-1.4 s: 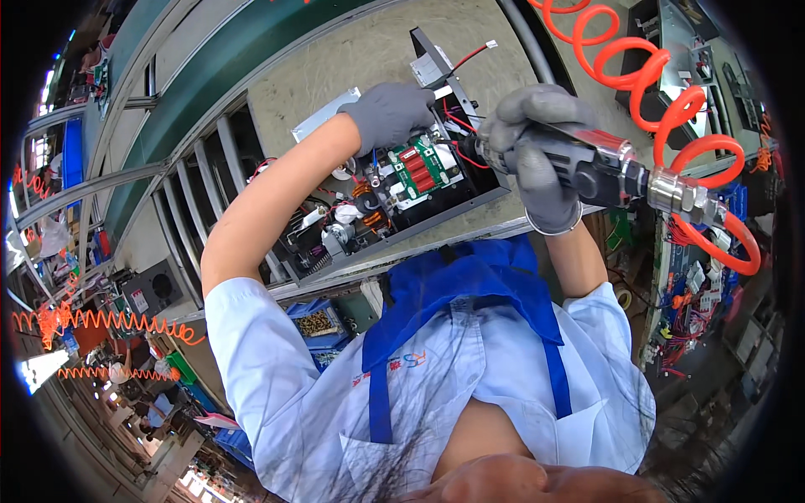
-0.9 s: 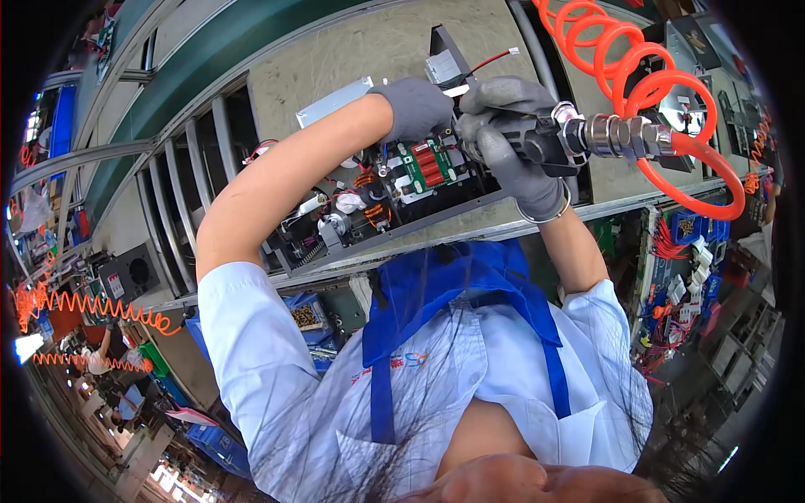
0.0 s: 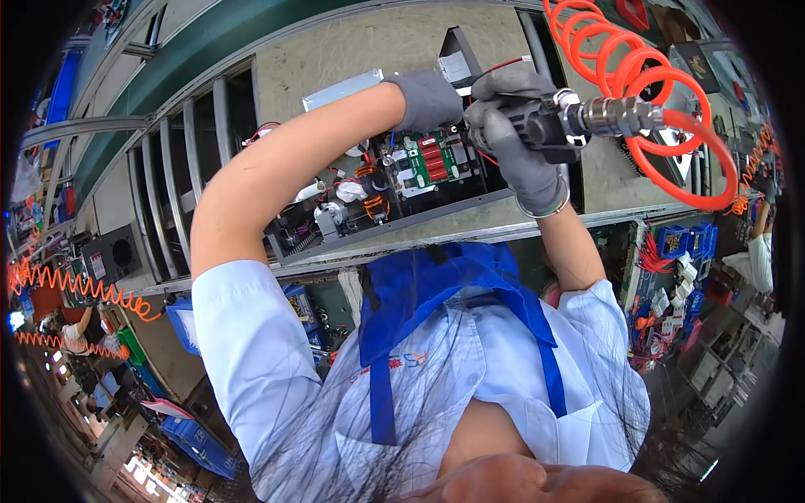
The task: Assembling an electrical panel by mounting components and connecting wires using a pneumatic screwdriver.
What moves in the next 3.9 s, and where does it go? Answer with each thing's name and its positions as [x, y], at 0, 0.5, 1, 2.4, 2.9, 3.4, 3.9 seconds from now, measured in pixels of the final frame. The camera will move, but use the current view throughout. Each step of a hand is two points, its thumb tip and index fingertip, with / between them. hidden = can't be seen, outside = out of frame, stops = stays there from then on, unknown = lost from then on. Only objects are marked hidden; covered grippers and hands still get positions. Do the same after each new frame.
pneumatic screwdriver with orange coiled hose: [531, 128] [502, 107] [538, 116] [602, 213] [611, 181] [566, 153] [446, 128]
left hand: [432, 118]/[439, 119] [472, 108]/[489, 86] [416, 81]/[420, 62] [391, 175]/[410, 170] [400, 164]/[408, 147] [399, 146]/[397, 139] [395, 139]/[400, 130]
right hand: [488, 114]/[490, 80] [448, 113]/[455, 81] [484, 115]/[483, 82] [591, 216]/[602, 152] [623, 184]/[632, 128] [533, 139]/[544, 106] [396, 153]/[391, 112]

